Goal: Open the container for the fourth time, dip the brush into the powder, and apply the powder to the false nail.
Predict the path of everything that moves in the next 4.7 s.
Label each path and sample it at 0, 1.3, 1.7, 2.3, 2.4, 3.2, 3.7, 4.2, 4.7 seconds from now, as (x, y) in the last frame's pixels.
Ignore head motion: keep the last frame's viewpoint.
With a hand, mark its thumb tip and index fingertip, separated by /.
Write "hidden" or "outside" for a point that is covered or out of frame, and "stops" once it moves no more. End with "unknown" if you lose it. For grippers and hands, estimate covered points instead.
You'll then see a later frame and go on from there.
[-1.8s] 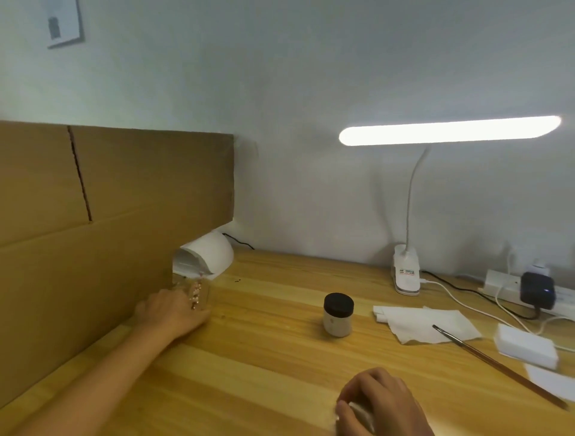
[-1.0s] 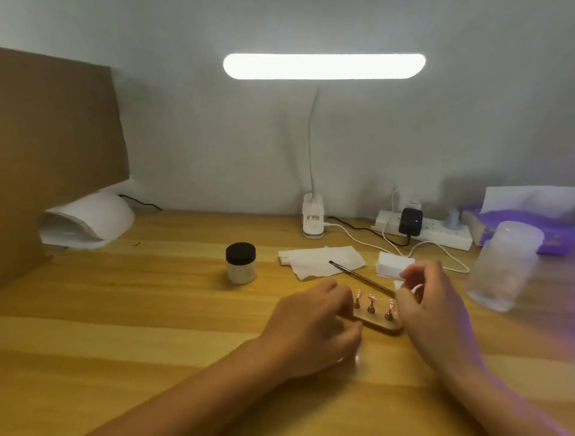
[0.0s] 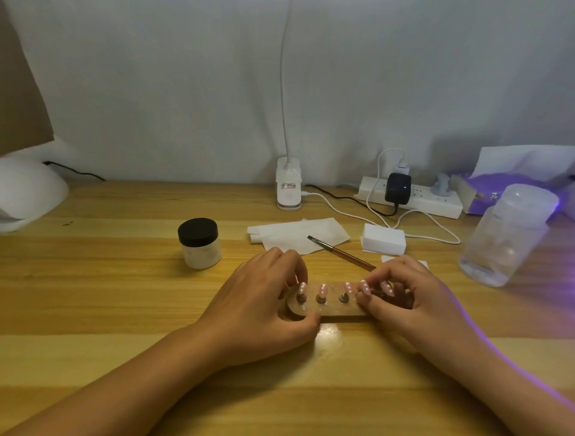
wooden nail stand with pink false nails: (344, 302) (333, 287) stops
thin copper-handled nail brush: (356, 261) (407, 213) (384, 216) (427, 238) (424, 231) (375, 258) (436, 234) (443, 234) (414, 303)
small translucent powder jar: (201, 252) (201, 252) (201, 252) (257, 257) (289, 285) (316, 309) (293, 269) (299, 282) (313, 308)
round black jar lid: (198, 231) (198, 231) (198, 231) (265, 233) (306, 263) (346, 302) (392, 279) (408, 284) (402, 276)
left hand: (327, 319)/(314, 284) (318, 289)/(303, 237) (226, 229)/(172, 183) (304, 252)/(271, 212) (338, 296)/(305, 227) (349, 328)/(330, 268) (329, 283)/(298, 237) (334, 307)/(295, 248) (345, 341)/(308, 274)
right hand: (357, 296)/(360, 291) (431, 249)/(433, 240) (417, 249)/(395, 234) (429, 245)/(431, 243) (422, 251)/(419, 226) (329, 333)/(333, 280) (359, 304)/(395, 257) (377, 291)/(409, 244) (376, 300)/(363, 288)

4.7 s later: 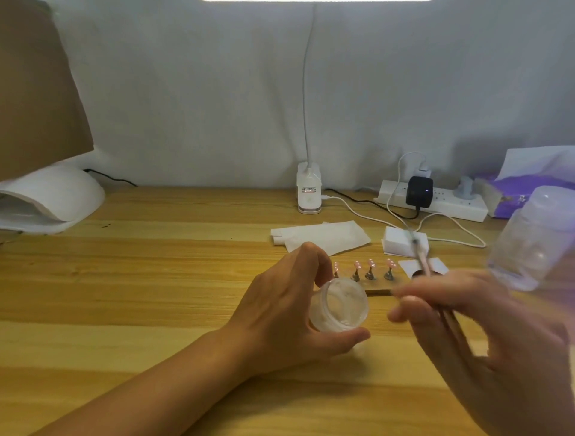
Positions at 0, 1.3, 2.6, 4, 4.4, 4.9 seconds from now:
wooden nail stand with pink false nails: (358, 280) (358, 280) (358, 280) (332, 284) stops
thin copper-handled nail brush: (440, 301) (419, 330) (434, 322) (421, 284) (420, 283) (424, 296)
small translucent powder jar: (339, 306) (343, 315) (338, 309) (267, 246) stops
left hand: (371, 338)/(333, 273) (375, 347)/(336, 271) (370, 335)/(337, 270) (328, 278)/(325, 267) (327, 286)/(323, 281) (333, 292)/(328, 291)
right hand: (403, 297)/(389, 286) (371, 330)/(360, 318) (370, 319)/(364, 327) (362, 267)/(367, 270) (359, 267)/(362, 268) (352, 267)/(361, 280)

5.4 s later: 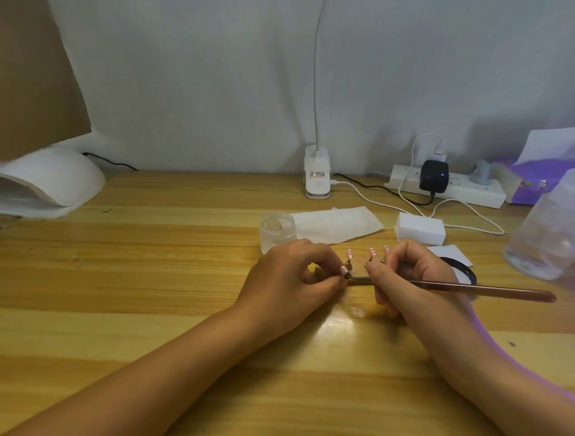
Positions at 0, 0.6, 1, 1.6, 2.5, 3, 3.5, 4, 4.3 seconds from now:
thin copper-handled nail brush: (451, 287) (449, 289) (442, 293) (447, 292) (469, 286) (468, 290) (465, 284) (457, 286) (460, 291)
left hand: (346, 281)/(344, 277) (345, 282)/(338, 274) (346, 282)/(339, 275) (346, 280)/(341, 274) (341, 268)/(335, 262) (346, 285)/(335, 258) (349, 279)/(342, 254) (351, 272)/(349, 267) (343, 272)/(345, 270)
right hand: (367, 259)/(382, 275) (363, 259)/(377, 276) (359, 259)/(368, 268) (364, 253)/(375, 267) (385, 245)/(394, 260) (385, 243)/(382, 256) (388, 251)/(392, 249) (378, 256)/(389, 259) (371, 264)/(386, 264)

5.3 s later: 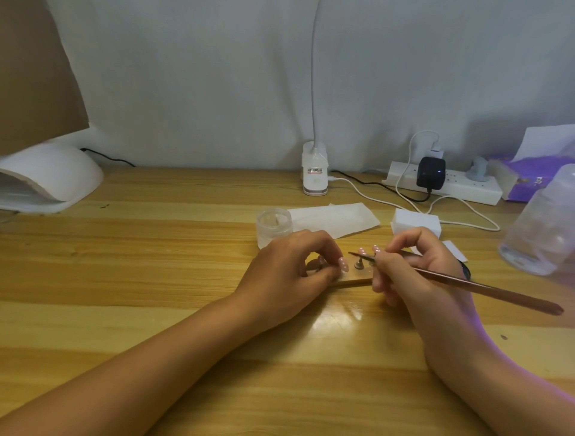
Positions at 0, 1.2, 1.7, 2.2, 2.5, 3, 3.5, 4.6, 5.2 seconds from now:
thin copper-handled nail brush: (456, 281) (445, 278) (440, 290) (432, 295) (446, 288) (436, 288) (441, 291) (435, 284) (451, 286)
right hand: (371, 252)/(382, 253) (370, 252)/(376, 261) (356, 265)/(371, 263) (349, 270)/(364, 265) (359, 268)/(376, 274) (357, 264)/(371, 261) (353, 269)/(372, 273) (363, 249)/(369, 261) (371, 245)/(379, 257)

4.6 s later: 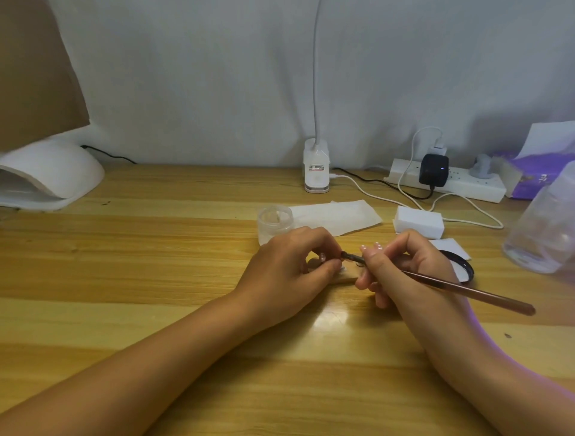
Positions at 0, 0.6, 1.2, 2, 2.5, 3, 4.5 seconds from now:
thin copper-handled nail brush: (438, 282) (455, 283) (457, 285) (449, 291) (445, 291) (441, 293) (434, 293)
right hand: (365, 246)/(371, 259) (374, 242)/(381, 255) (372, 249)/(383, 258) (358, 265)/(372, 259) (352, 269)/(366, 265) (353, 272)/(363, 267) (352, 265)/(361, 260)

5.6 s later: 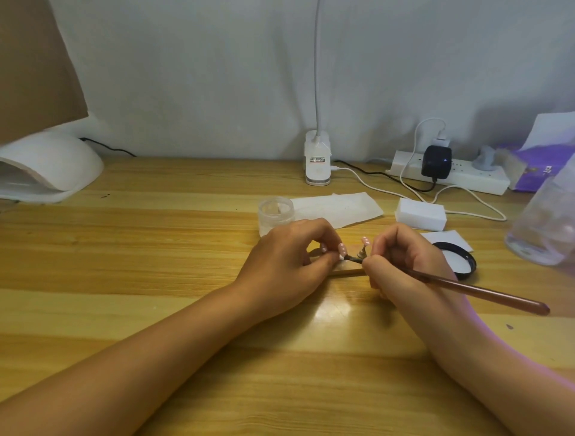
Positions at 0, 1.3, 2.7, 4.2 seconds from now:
thin copper-handled nail brush: (447, 283) (429, 280) (457, 274) (455, 267)
left hand: (338, 254)/(342, 253) (337, 254)/(336, 249) (356, 265)/(342, 248) (305, 224)/(295, 197)
right hand: (355, 257)/(365, 256) (352, 248)/(364, 249) (370, 239)/(379, 244) (379, 235)/(387, 240)

